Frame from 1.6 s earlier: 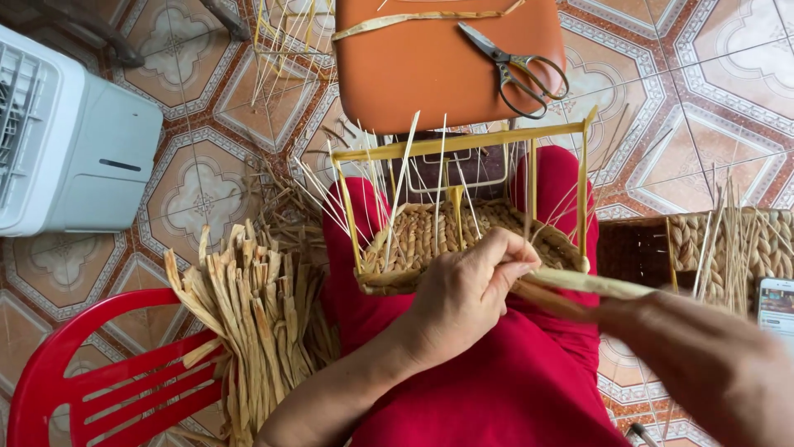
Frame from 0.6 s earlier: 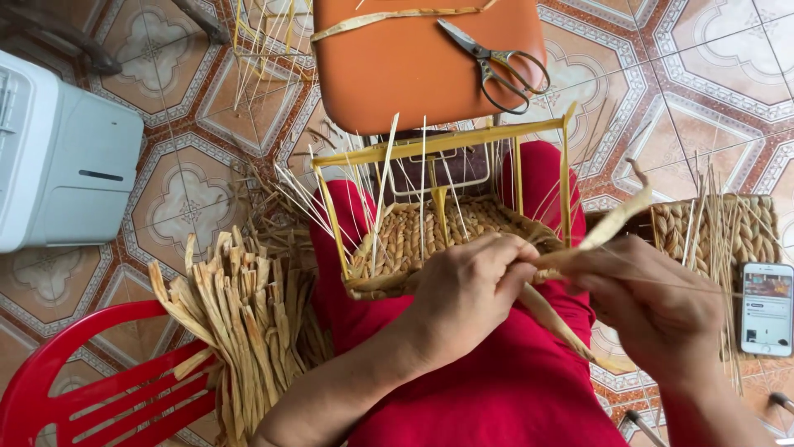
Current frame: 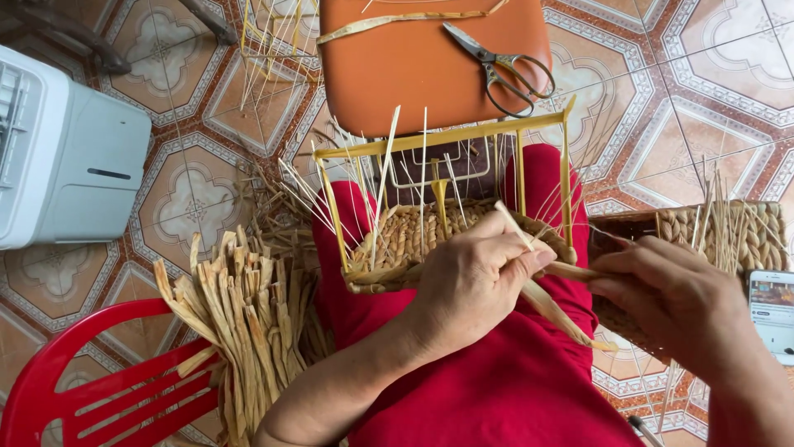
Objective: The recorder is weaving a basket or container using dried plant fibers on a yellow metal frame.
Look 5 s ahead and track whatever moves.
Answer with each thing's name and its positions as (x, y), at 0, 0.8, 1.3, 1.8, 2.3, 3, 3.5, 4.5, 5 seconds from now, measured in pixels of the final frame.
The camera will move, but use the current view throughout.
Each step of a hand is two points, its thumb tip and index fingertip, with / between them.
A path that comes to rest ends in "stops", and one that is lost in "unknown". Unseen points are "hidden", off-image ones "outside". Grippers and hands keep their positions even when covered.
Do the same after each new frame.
woven basket on yellow metal frame: (449, 220) (450, 221) (448, 227) (455, 217) (455, 219) (435, 230) (438, 223) (435, 230) (441, 248)
dried plant fiber strand: (573, 271) (593, 269) (548, 151) (599, 233) (663, 263) (612, 99) (635, 120) (684, 253) (683, 274)
left hand: (550, 259)/(542, 255) (554, 263)/(556, 245) (554, 267)/(540, 243) (531, 240)/(514, 224) (560, 280)/(571, 249) (556, 243)/(559, 237) (526, 232)/(546, 197) (549, 254)/(537, 223) (496, 331)/(509, 311)
right hand: (592, 289)/(594, 269) (607, 283)/(623, 261) (583, 254)/(566, 226) (636, 212)/(628, 199) (749, 253)/(713, 270) (598, 275)/(578, 257) (568, 244)/(571, 221) (554, 274)/(562, 230) (564, 286)/(565, 256)

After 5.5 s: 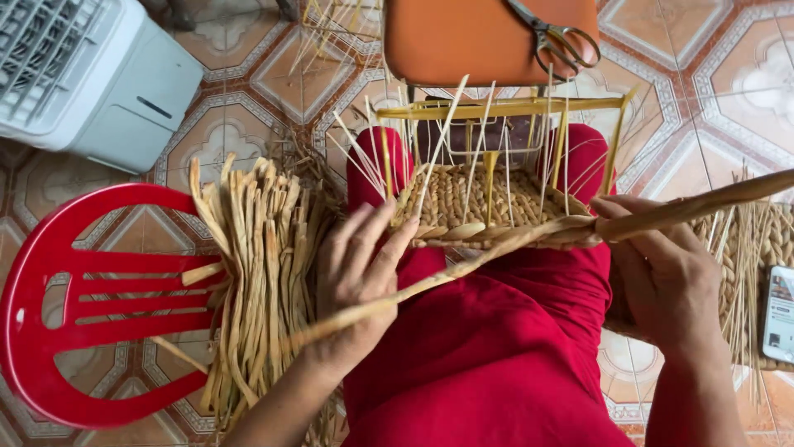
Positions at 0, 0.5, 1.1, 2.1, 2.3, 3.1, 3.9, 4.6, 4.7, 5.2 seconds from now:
woven basket on yellow metal frame: (494, 184) (496, 215) (494, 207) (500, 206) (502, 208) (500, 207) (505, 218) stops
dried plant fiber strand: (695, 206) (608, 184) (569, 153) (400, 329) (428, 273) (410, 308) (444, 216) (416, 238) (414, 248) (483, 261)
left hand: (409, 243)/(422, 231) (585, 305)/(557, 264) (571, 241)/(553, 239) (505, 270)/(502, 256) (497, 220)/(522, 230) (510, 263)/(534, 235) (523, 283)/(518, 251) (515, 290)/(528, 251) (493, 274)/(518, 246) (464, 264)/(474, 248)
right hand: (608, 231)/(602, 215) (590, 234)/(597, 223) (603, 230)/(604, 222) (599, 243)/(596, 220) (564, 245)/(563, 220) (550, 243)/(552, 224) (535, 251)/(539, 234) (531, 247)/(528, 231) (531, 245)/(532, 231) (547, 251)/(550, 238)

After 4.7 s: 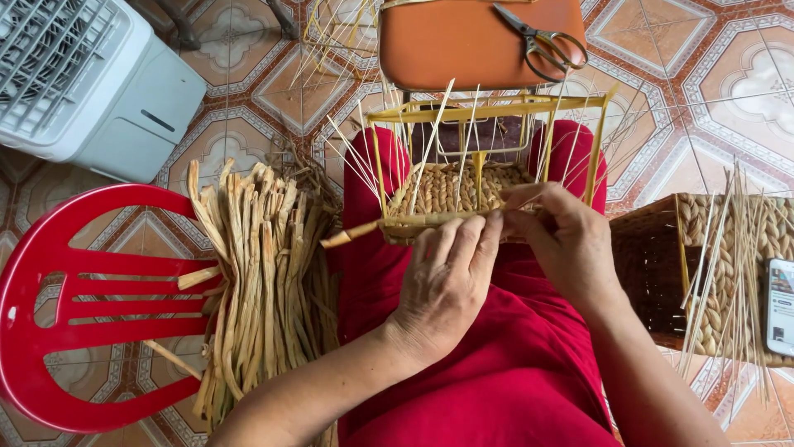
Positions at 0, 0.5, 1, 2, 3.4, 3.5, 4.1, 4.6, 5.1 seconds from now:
dried plant fiber strand: (397, 223) (463, 231) (456, 103) (447, 208) (426, 225) (391, 204) (420, 176) (376, 215) (367, 187)
left hand: (475, 246)/(494, 211) (446, 237)/(455, 222) (470, 220)/(476, 208) (447, 225)/(437, 212) (406, 241)/(412, 213) (402, 231)/(397, 200) (458, 239)/(455, 231) (405, 252)/(411, 215) (399, 228)/(378, 199)
right hand: (510, 217)/(509, 203) (523, 216)/(524, 202) (498, 212)/(506, 193) (506, 216)/(501, 209) (456, 238)/(455, 202) (456, 234)/(457, 205) (469, 215)/(466, 205) (464, 215)/(470, 203) (439, 226)/(439, 209)

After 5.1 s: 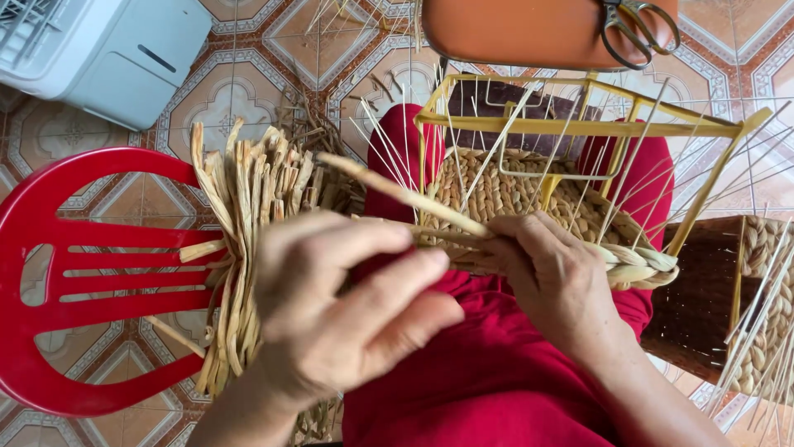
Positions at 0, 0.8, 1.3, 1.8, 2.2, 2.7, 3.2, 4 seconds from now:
woven basket on yellow metal frame: (552, 189) (549, 190) (543, 199) (520, 187) (535, 193) (551, 182) (554, 179) (553, 194)
dried plant fiber strand: (409, 196) (401, 235) (393, 229) (397, 237) (397, 237) (361, 222) (360, 209) (424, 235)
dried plant fiber strand: hidden hidden hidden (275, 239) (142, 295) (313, 278) (304, 262) (350, 287)
left hand: (464, 282)/(441, 243) (442, 245)/(436, 216) (350, 220)/(338, 198) (291, 219)/(278, 217) (6, 170)/(22, 140) (475, 249)/(469, 236) (479, 240)/(465, 229) (394, 253)/(410, 223)
right hand: (488, 248)/(491, 229) (481, 244)/(478, 232) (511, 244)/(514, 221) (561, 255)/(551, 242) (537, 246)/(533, 216) (514, 262)/(517, 260) (505, 257)/(509, 250) (461, 251)/(463, 233)

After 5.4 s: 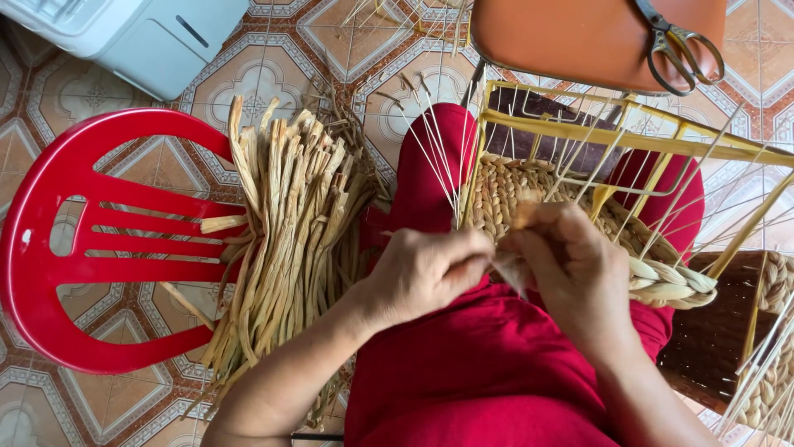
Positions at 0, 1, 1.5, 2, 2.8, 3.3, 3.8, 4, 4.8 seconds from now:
dried plant fiber strand: (496, 255) (312, 275) (407, 191) (373, 182) (453, 311) (377, 128) (257, 179) (271, 167) (249, 170)
left hand: (487, 259)/(484, 253) (436, 255)/(456, 229) (453, 270)/(445, 245) (457, 206)/(474, 174) (432, 204)/(441, 195) (373, 176)/(381, 179) (225, 165)/(275, 180) (349, 207)/(373, 237) (443, 230)/(445, 218)
right hand: (520, 235)/(518, 232) (517, 246)/(513, 230) (490, 235)/(497, 213) (500, 263)/(489, 209) (494, 274)/(485, 237) (569, 270)/(578, 231) (568, 261)/(562, 246) (517, 227)/(510, 208) (481, 223)/(471, 188)

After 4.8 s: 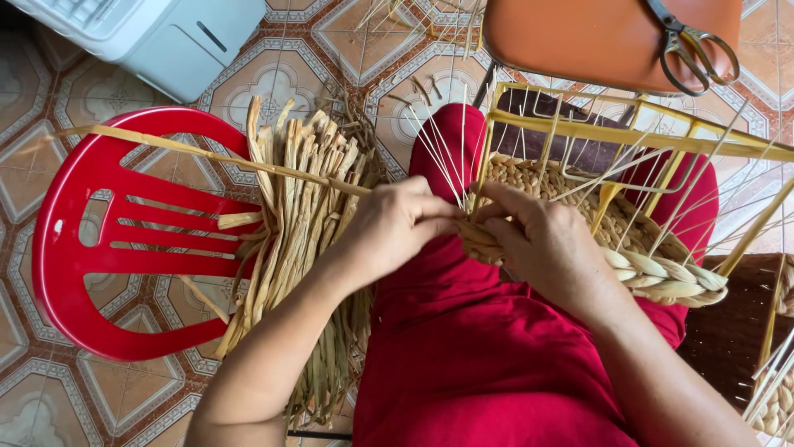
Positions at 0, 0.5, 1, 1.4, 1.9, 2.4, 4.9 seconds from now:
woven basket on yellow metal frame: (608, 201) (624, 188) (561, 169) (559, 160) (564, 153) (565, 140) hidden
dried plant fiber strand: (267, 168) (335, 169) (557, 255) (513, 230) (538, 213) (485, 199) hidden
left hand: (453, 227)/(455, 215) (448, 162)/(455, 157) (377, 86)/(392, 89) (413, 77)/(430, 81) (469, 122)/(476, 115) (681, 195)/(680, 183) (240, 42)/(239, 31)
right hand: (492, 219)/(481, 186) (521, 210)/(547, 183) outside (688, 223)/(691, 193) (681, 222)/(684, 201) (695, 216)/(695, 203) unknown

